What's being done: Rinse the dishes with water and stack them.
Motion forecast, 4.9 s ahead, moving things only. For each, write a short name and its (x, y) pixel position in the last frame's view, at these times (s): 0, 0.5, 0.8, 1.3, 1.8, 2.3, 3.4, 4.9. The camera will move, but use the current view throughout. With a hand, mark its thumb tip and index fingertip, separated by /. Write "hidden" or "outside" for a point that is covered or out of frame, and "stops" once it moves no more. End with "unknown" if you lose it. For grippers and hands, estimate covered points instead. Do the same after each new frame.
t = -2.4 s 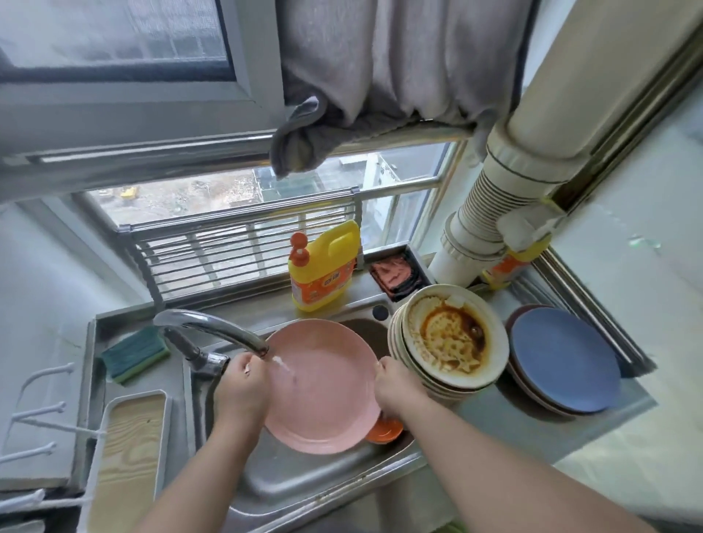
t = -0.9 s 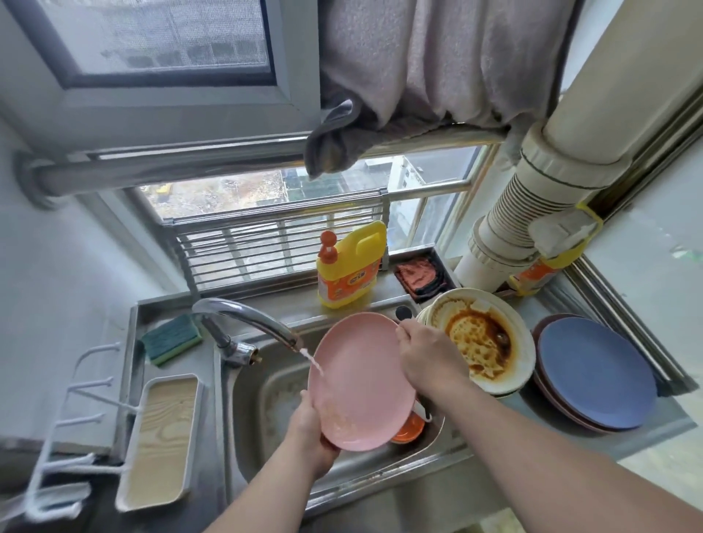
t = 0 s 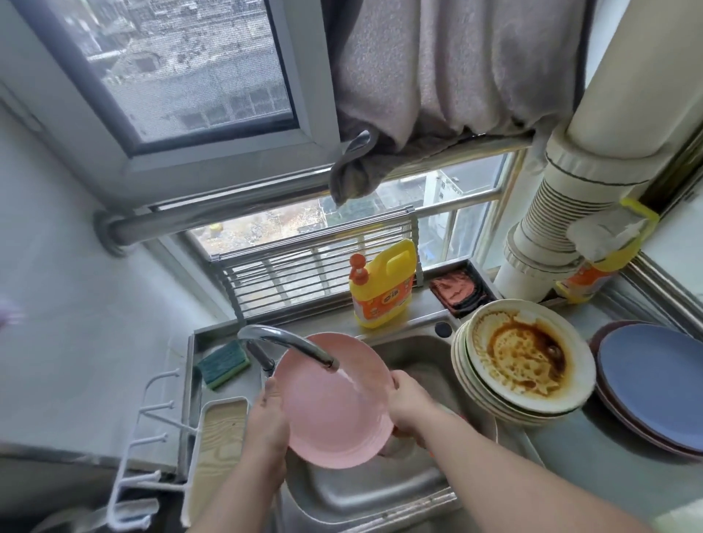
pink plate: (333, 400) (332, 404) (376, 398) (390, 414) (325, 412) (341, 393) (381, 412) (378, 419)
left hand: (283, 381)/(277, 377) (277, 423)/(303, 413) (328, 414)/(360, 415) (335, 395)/(361, 408) (273, 373)/(290, 389) (288, 401)/(308, 394) (336, 417)/(362, 423) (319, 419)/(337, 421)
right hand: (383, 383)/(379, 387) (363, 343)/(356, 347) (385, 333)/(383, 341) (430, 385)/(424, 395) (377, 381)/(365, 386) (377, 340)/(371, 335) (426, 388)/(423, 400) (429, 398)/(408, 405)

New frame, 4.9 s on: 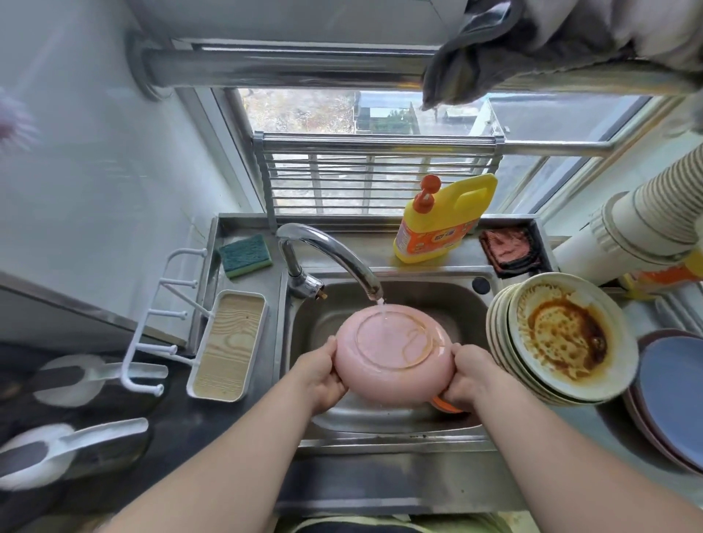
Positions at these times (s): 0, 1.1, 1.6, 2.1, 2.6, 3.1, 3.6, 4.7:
pink plate: (394, 354) (382, 350) (408, 344) (391, 341) (329, 331) (343, 321) (386, 310) (405, 367)
left hand: (336, 338)/(353, 344) (322, 345)/(348, 356) (343, 321)/(358, 332) (335, 308)/(350, 316) (271, 318)/(300, 321) (293, 340)/(308, 342) (326, 325)/(344, 323) (346, 328)/(371, 341)
right hand: (451, 349)/(427, 349) (438, 338)/(422, 347) (469, 344)/(451, 350) (445, 338)/(421, 351) (374, 309)/(364, 318) (389, 285)/(383, 289) (431, 274)/(430, 279) (464, 359)/(452, 359)

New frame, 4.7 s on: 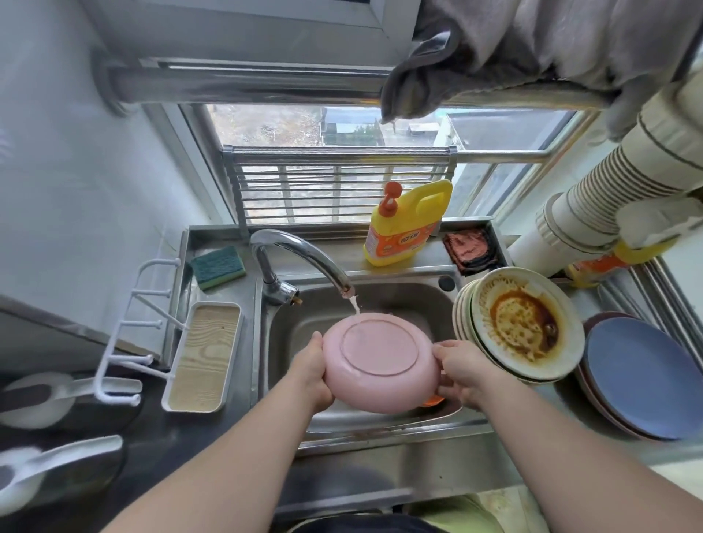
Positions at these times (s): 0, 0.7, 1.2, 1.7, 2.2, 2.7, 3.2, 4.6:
pink plate: (380, 363) (316, 340) (356, 316) (387, 342) (346, 344) (356, 328) (432, 313) (388, 373)
left hand: (322, 330)/(347, 341) (256, 332)/(287, 335) (296, 330)/(336, 338) (344, 352)/(358, 341) (301, 353)/(323, 303) (305, 327)/(328, 327) (367, 322)/(378, 320) (354, 417)/(362, 425)
right hand: (434, 351)/(423, 352) (371, 307)/(349, 324) (391, 260)/(387, 270) (445, 308)/(434, 306) (385, 339)/(375, 348) (403, 291)/(392, 307) (486, 278)/(471, 279) (448, 334)/(440, 346)

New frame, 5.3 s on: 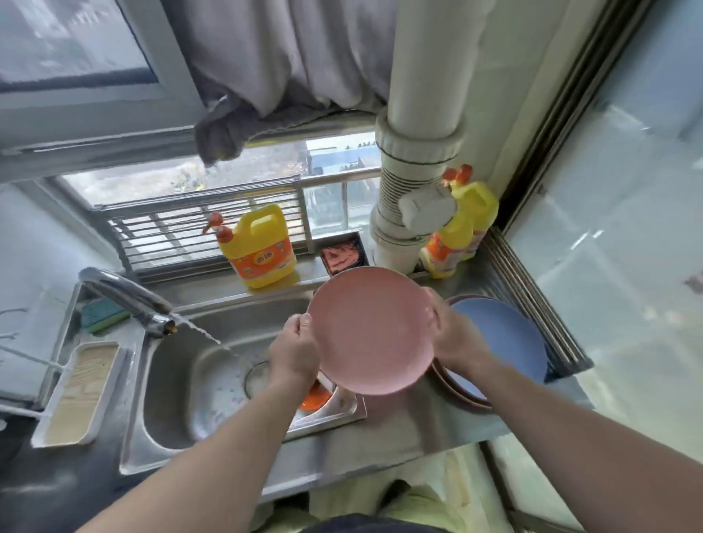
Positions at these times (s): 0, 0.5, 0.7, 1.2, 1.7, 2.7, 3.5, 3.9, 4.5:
pink plate: (371, 330) (487, 349) (484, 356) (480, 354) stops
white plate: (373, 315) (373, 315) (373, 315) (373, 315) (372, 316) (343, 324) (212, 382) (200, 358) (245, 342)
left hand: (305, 316)/(319, 326) (440, 351)/(434, 337) (442, 350)/(432, 337) (436, 355)/(432, 340) (327, 329)/(324, 315) (296, 344)/(297, 337) (144, 363)/(145, 376) (137, 374)/(146, 368) (202, 371)/(214, 365)
right hand: (423, 314)/(412, 292) (557, 337)/(542, 329) (554, 344)/(541, 339) (537, 331)/(530, 326) (430, 301)/(428, 296) (386, 290)/(388, 300) (269, 374)/(265, 383) (251, 339)/(251, 349) (272, 315)/(278, 328)

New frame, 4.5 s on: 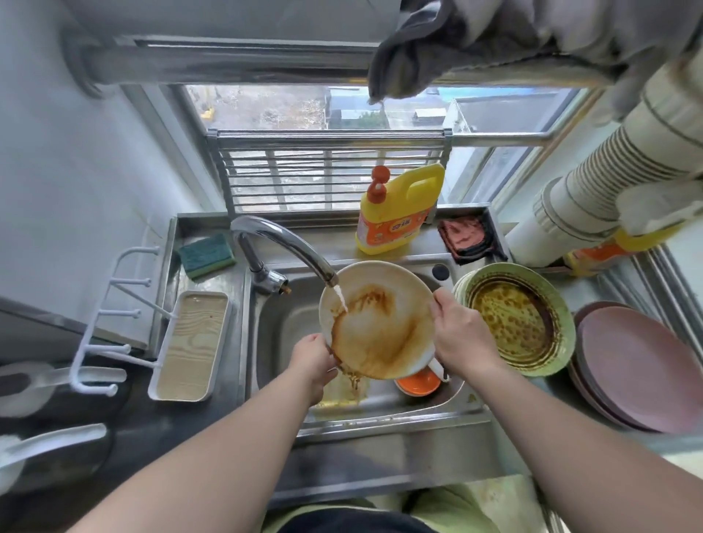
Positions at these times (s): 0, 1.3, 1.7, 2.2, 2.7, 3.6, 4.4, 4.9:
white plate: (379, 320) (353, 333) (337, 342) (359, 340) (346, 322) (350, 356) (370, 341) (388, 312)
left hand: (327, 343)/(340, 338) (293, 327)/(300, 330) (281, 336)/(286, 346) (299, 354)/(308, 359) (288, 317)/(295, 337) (294, 338)/(307, 351) (318, 364)/(335, 347) (330, 308)/(338, 322)
right hand: (433, 300)/(437, 316) (410, 325)/(406, 337) (396, 320)/(394, 335) (417, 303)/(416, 322) (405, 294)/(406, 313) (400, 339)/(392, 351) (419, 294)/(417, 311) (446, 278)/(446, 291)

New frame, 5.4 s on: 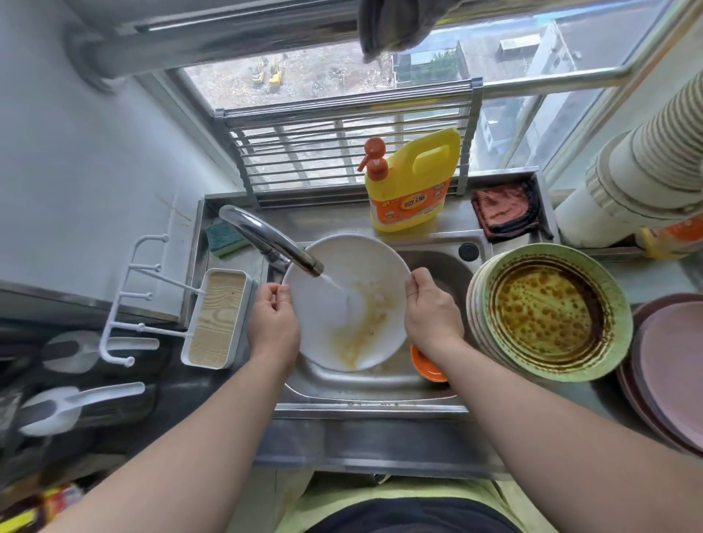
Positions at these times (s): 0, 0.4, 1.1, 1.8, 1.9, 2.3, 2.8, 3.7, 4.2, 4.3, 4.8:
white plate: (347, 302) (325, 320) (337, 292) (357, 274) (364, 272) (392, 277) (386, 333) (312, 314) (323, 292) (323, 288) (340, 283)
left hand: (284, 284)/(289, 295) (264, 301)/(268, 314) (276, 302)/(280, 312) (295, 288)/(307, 294) (303, 285)/(314, 290) (329, 280)/(339, 286) (322, 315)/(332, 319) (255, 280)/(263, 285) (257, 282)/(263, 291) (257, 282)/(263, 289) (277, 274)/(283, 284)
right hand: (410, 276)/(413, 290) (383, 290)/(384, 306) (393, 256)/(398, 272) (412, 241)/(417, 254) (419, 240)/(424, 253) (451, 246)/(454, 255) (459, 312)/(453, 325) (375, 305)/(370, 320) (388, 273)/(390, 290) (388, 270)/(391, 286) (401, 265)/(404, 280)

